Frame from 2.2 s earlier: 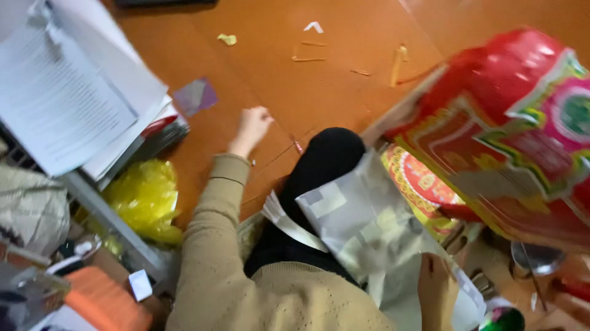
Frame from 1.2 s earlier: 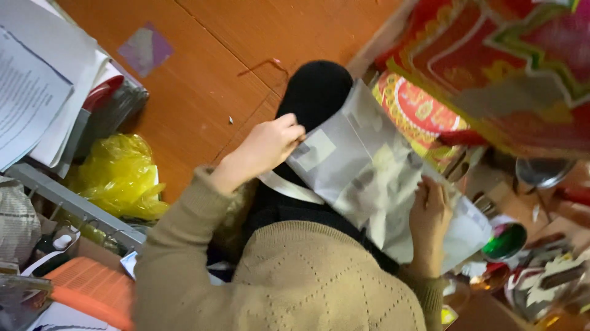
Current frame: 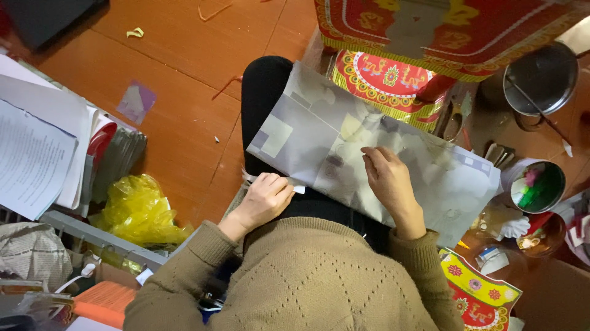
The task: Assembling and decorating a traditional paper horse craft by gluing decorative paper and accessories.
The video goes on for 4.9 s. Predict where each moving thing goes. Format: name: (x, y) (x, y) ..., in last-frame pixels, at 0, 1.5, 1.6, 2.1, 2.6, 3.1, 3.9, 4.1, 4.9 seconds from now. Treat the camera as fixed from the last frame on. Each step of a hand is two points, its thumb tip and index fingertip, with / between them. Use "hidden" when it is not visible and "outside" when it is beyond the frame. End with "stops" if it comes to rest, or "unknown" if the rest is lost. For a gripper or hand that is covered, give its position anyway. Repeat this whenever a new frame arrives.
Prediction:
white fringed paper strip: (281, 187) outside outside outside hidden hidden hidden hidden hidden
small paper eye cutout: hidden hidden hidden hidden hidden hidden hidden (502, 206) (536, 183)

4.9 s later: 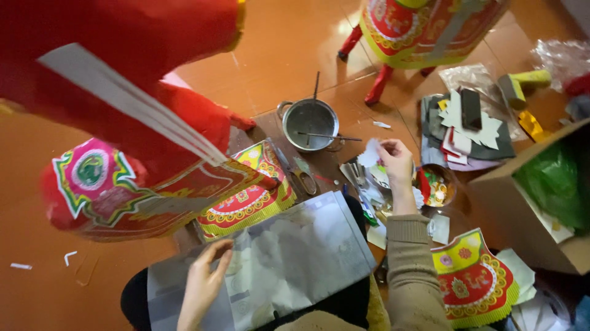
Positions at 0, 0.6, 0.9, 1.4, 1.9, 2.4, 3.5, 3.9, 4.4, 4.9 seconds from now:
red paper horse with yellow mane: (138, 143) (138, 143) (138, 143) (138, 143) (138, 143) (138, 143) (225, 137) (274, 147) (275, 143) (204, 65)
small paper eye cutout: (371, 154) (301, 132) (296, 133) (273, 164) (237, 122) (210, 11) (281, 7) hidden hidden hidden
left hand: (230, 256)/(231, 244) (234, 258)/(234, 248) (251, 239)/(255, 223) (245, 186)/(248, 189) (194, 142)/(167, 137) (164, 30)/outside (271, 237)/(275, 225) (313, 218)/(307, 202) (301, 224)/(305, 211) (214, 180)/(199, 174)
right hand: (378, 147)/(381, 146) (295, 134)/(298, 133) (294, 138)/(296, 140) (249, 205)/(246, 205) (224, 133)/(231, 130) (185, 23)/(197, 21) (272, 112)/(270, 103) (239, 132)/(238, 121) (251, 137)/(252, 126) (259, 160)/(269, 146)

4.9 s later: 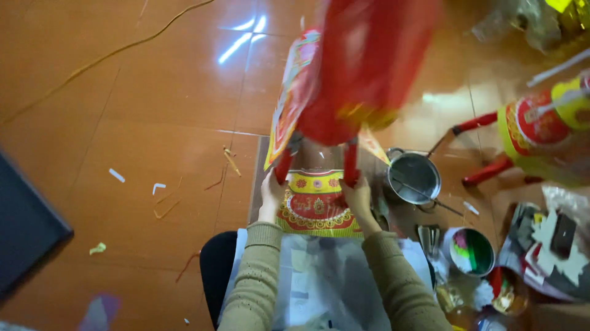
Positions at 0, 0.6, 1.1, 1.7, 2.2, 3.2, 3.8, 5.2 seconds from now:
red paper horse with yellow mane: (336, 87) (316, 143) stops
red and yellow scalloped paper panel: outside outside outside outside (583, 299) (370, 260) (365, 263) (367, 266)
thin glue brush: (431, 199) (431, 199) (431, 199) (431, 199) (431, 199) (431, 199) (405, 188) (431, 249)
left hand: (289, 182)/(279, 171) (296, 210)/(286, 213) (327, 232)/(317, 234) (331, 233)/(323, 235) (341, 230)/(347, 214) (311, 235)/(307, 224) (309, 252)/(307, 240) (305, 277)/(308, 255)
right hand: (338, 182)/(351, 175) (335, 223)/(342, 220) (421, 255)/(420, 251) outside (533, 325)/(530, 298) (377, 224)/(369, 223) (414, 207)/(411, 195) (467, 273)/(461, 263)

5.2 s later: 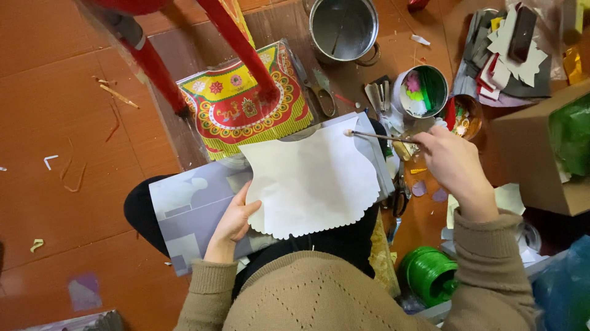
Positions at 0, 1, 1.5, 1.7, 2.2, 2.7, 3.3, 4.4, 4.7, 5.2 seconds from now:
red and yellow scalloped paper panel: (312, 182) (305, 183) (303, 180) (306, 177) (310, 170) (305, 176) (302, 177) (303, 176) (308, 176) (271, 168)
thin glue brush: (383, 137) (282, 149) (251, 148) (263, 173) (271, 215) (371, 151) (398, 167) (353, 50) (370, 63) (370, 63)
left hand: (259, 207)/(258, 181) (255, 190)/(250, 171) (255, 191)/(248, 171) (251, 186)/(248, 171) (241, 176)/(248, 166) (244, 186)/(251, 173) (243, 186)/(250, 173) (247, 177)/(247, 162) (261, 171)/(261, 152) (221, 136)/(227, 121)
right hand: (424, 151)/(417, 140) (325, 143)/(320, 144) (294, 157)/(290, 155) (305, 183)/(301, 179) (311, 225)/(307, 223) (410, 170)/(403, 161) (433, 173)/(429, 165) (363, 64)/(362, 58) (264, 143)/(274, 130) (256, 189)/(257, 180)

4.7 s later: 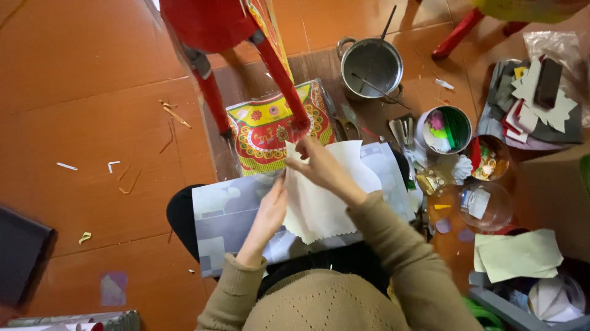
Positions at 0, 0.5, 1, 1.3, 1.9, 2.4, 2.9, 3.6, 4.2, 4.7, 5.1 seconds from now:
red and yellow scalloped paper panel: (327, 195) (299, 179) (294, 145) (255, 101) (264, 79) (262, 79) (264, 86) (254, 85) (257, 82) (260, 91) (260, 91)
left hand: (285, 187)/(286, 171) (253, 154)/(259, 142) (215, 99)/(225, 98) (168, 51)/(170, 51) (178, 17)/(187, 23) (180, 7)/(189, 12) (189, 6)/outside outside/(187, 2) outside outside (176, 61)/(170, 40)
right hand: (290, 162)/(299, 152) (282, 199)/(284, 191) (297, 124)/(299, 121) (296, 61)/(297, 61) (310, 9)/(309, 13) outside/(292, 1) (283, 4)/(285, 8) (264, 16)/(264, 8) outside outside (341, 20)/outside

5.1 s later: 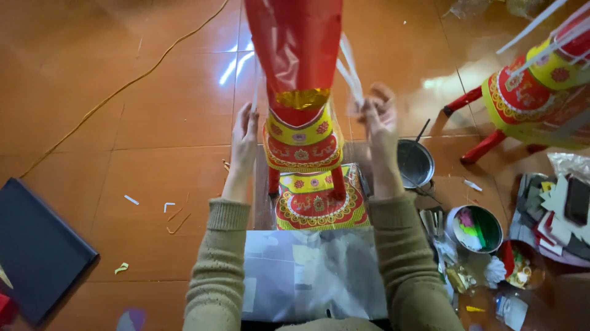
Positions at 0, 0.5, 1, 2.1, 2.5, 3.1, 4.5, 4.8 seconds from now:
red paper horse with yellow mane: (300, 101) (296, 104) (292, 101) (315, 107) (313, 108) (311, 108) (305, 92) (304, 93)
white fringed paper strip: (350, 72) (310, 85) (310, 85) hidden hidden hidden hidden hidden
left hand: (257, 112)/(254, 101) (256, 130)/(261, 117) (265, 137)/(270, 140) (285, 178)/(277, 168) (285, 178)/(277, 168) (286, 183)/(274, 164) (318, 86)/(293, 36) (321, 87)/(307, 47)
right hand: (364, 102)/(376, 86) (340, 146)/(347, 140) (335, 151)/(342, 142) (334, 181)/(340, 167) (342, 140)/(335, 138) (341, 179)/(347, 162) (310, 58)/(341, 30) (301, 56)/(335, 33)

